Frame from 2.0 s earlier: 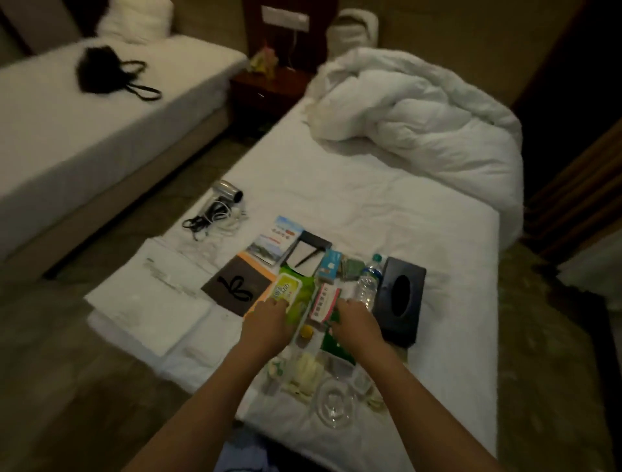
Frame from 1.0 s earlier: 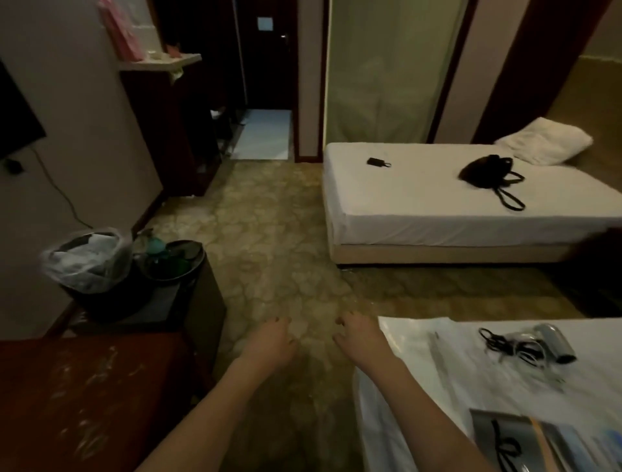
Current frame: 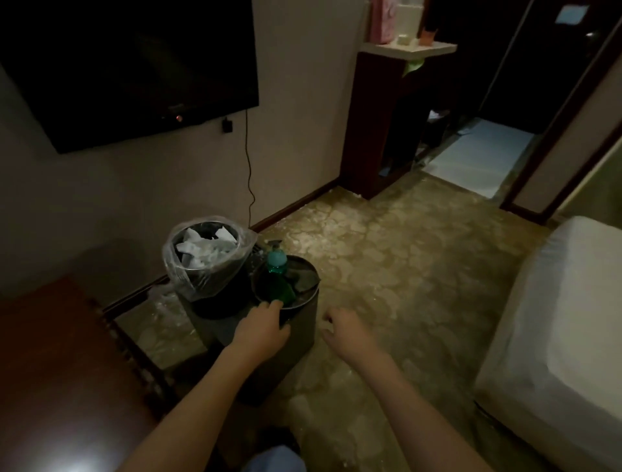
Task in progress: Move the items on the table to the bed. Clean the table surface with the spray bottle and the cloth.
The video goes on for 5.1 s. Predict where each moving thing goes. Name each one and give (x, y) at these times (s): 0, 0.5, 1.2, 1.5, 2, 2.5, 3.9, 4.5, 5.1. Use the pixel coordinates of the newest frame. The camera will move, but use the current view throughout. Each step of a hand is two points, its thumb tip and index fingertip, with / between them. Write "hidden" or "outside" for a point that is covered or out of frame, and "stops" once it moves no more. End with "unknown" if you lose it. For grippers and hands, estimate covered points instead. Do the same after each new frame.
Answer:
teal spray bottle with grey trigger: (277, 263) (277, 263) (277, 263) (275, 259) (263, 205) (230, 230) outside hidden hidden
left hand: (289, 323)/(282, 298) (283, 258)/(273, 249) (274, 252)/(261, 253) (274, 251)/(258, 252) (283, 202)/(249, 191) (253, 229)/(208, 221) unknown
right hand: (320, 328)/(322, 319) (308, 243)/(308, 241) (278, 241)/(269, 237) (273, 243)/(272, 245) (251, 174)/(262, 174) (210, 206)/(187, 188) unknown

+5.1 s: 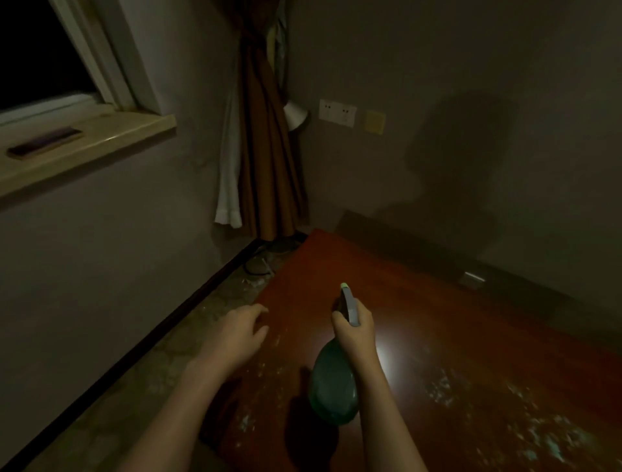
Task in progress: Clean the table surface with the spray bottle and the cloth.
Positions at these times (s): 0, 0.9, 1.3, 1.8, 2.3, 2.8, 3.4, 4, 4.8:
teal spray bottle with grey trigger: (336, 370) (273, 342) (241, 365) (179, 451) outside outside outside outside outside
left hand: (270, 319)/(271, 299) (246, 267)/(254, 256) (206, 276)/(218, 265) (178, 319)/(194, 309) (151, 359)/(172, 339) (107, 417)/(129, 393) (99, 469)/(126, 440) outside/(142, 441) (242, 390)/(259, 370)
right hand: (333, 313)/(332, 311) (298, 290)/(291, 300) (270, 312)/(262, 320) (228, 385)/(214, 395) (204, 440)/(185, 461) outside outside outside outside

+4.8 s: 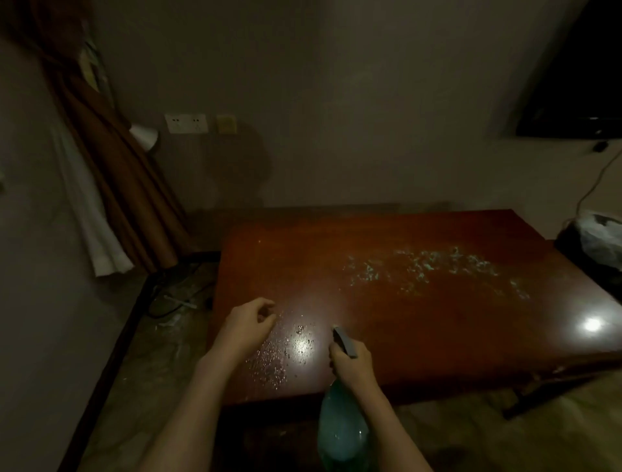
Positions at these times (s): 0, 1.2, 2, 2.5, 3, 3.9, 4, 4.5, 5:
teal spray bottle with grey trigger: (343, 409) (347, 306) (398, 358) (429, 420) outside outside outside (468, 414) (449, 389)
left hand: (275, 311)/(276, 298) (291, 253)/(290, 245) (330, 279)/(327, 267) (345, 335)/(338, 322) (320, 355)/(315, 338) (352, 380)/(348, 362) (354, 371)/(351, 355) (389, 318)/(383, 308) (377, 308)/(370, 297)
right hand: (330, 348)/(327, 357) (340, 270)/(342, 272) (380, 311)/(389, 315) (399, 362)/(405, 370) (381, 406)/(392, 417) (426, 421)/(430, 436) (427, 408)/(433, 426) (439, 348)/(449, 363) (424, 328)/(423, 337)

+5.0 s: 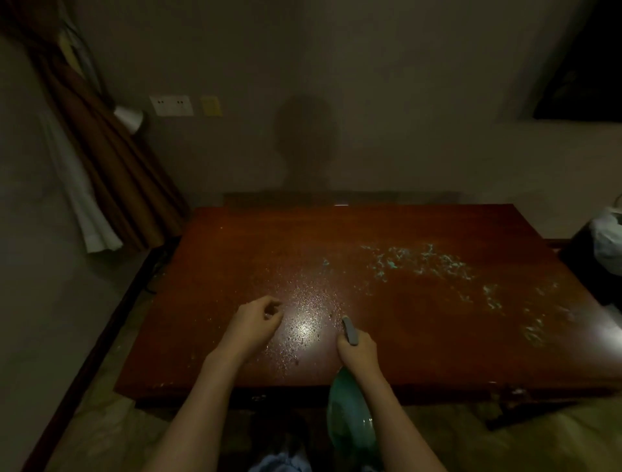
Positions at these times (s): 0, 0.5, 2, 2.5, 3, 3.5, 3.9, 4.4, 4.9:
teal spray bottle with grey trigger: (351, 402) (339, 328) (391, 346) (431, 424) outside outside outside (463, 387) (465, 327)
left hand: (281, 309)/(281, 296) (283, 255)/(284, 248) (327, 263)/(326, 255) (347, 331)/(343, 318) (348, 353)/(345, 337) (342, 373)/(342, 356) (355, 369)/(355, 355) (383, 296)/(379, 285) (391, 260)/(384, 254)
right hand: (341, 333)/(338, 343) (330, 279)/(328, 290) (381, 295)/(384, 304) (409, 355)/(415, 372) (408, 400)/(413, 416) (416, 429)/(416, 437) (439, 418)/(443, 432) (438, 333)/(443, 337) (436, 283)/(443, 290)

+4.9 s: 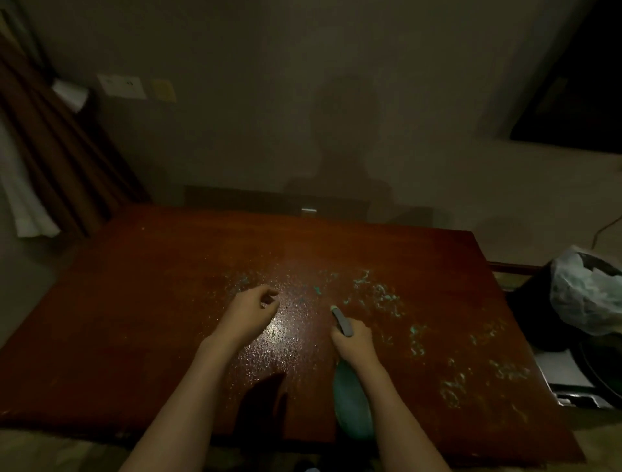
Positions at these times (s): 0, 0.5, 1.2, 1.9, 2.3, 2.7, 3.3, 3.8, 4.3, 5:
teal spray bottle with grey trigger: (352, 387) (344, 346) (363, 379) outside outside outside outside (406, 386) (404, 343) (432, 368)
left hand: (279, 298)/(278, 287) (271, 283)/(271, 272) (294, 300)/(292, 287) (281, 408)/(281, 386) outside outside/(308, 461) (314, 358)/(314, 342) (329, 300)/(327, 290) (337, 275)/(332, 266) (362, 288)/(359, 279)
right hand: (335, 328)/(337, 339) (335, 292)/(337, 302) (354, 316)/(356, 331) (368, 433)/(368, 462) outside outside (390, 386)/(393, 411) (389, 322)/(397, 338) (398, 286)/(402, 300) (416, 309)/(423, 322)

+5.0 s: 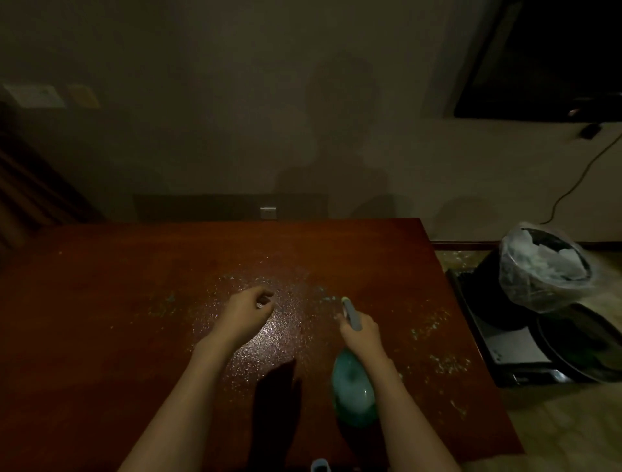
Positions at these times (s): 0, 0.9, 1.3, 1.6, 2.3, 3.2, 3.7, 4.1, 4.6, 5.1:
teal spray bottle with grey trigger: (353, 378) outside outside outside (429, 469) (415, 350) (438, 376) (473, 457) outside outside
left hand: (273, 299)/(274, 289) (259, 416)/(260, 393) outside/(283, 443) outside/(317, 454) (339, 348)/(336, 333) (330, 289)/(324, 280) (351, 304)/(345, 292) (370, 351)/(363, 335) outside/(385, 453) outside/(402, 451)
right hand: (339, 314)/(343, 327) (360, 439)/(361, 456) outside outside (404, 389)/(411, 406) (397, 295)/(402, 305) (416, 316)/(423, 329) (438, 378)/(448, 397) outside outside

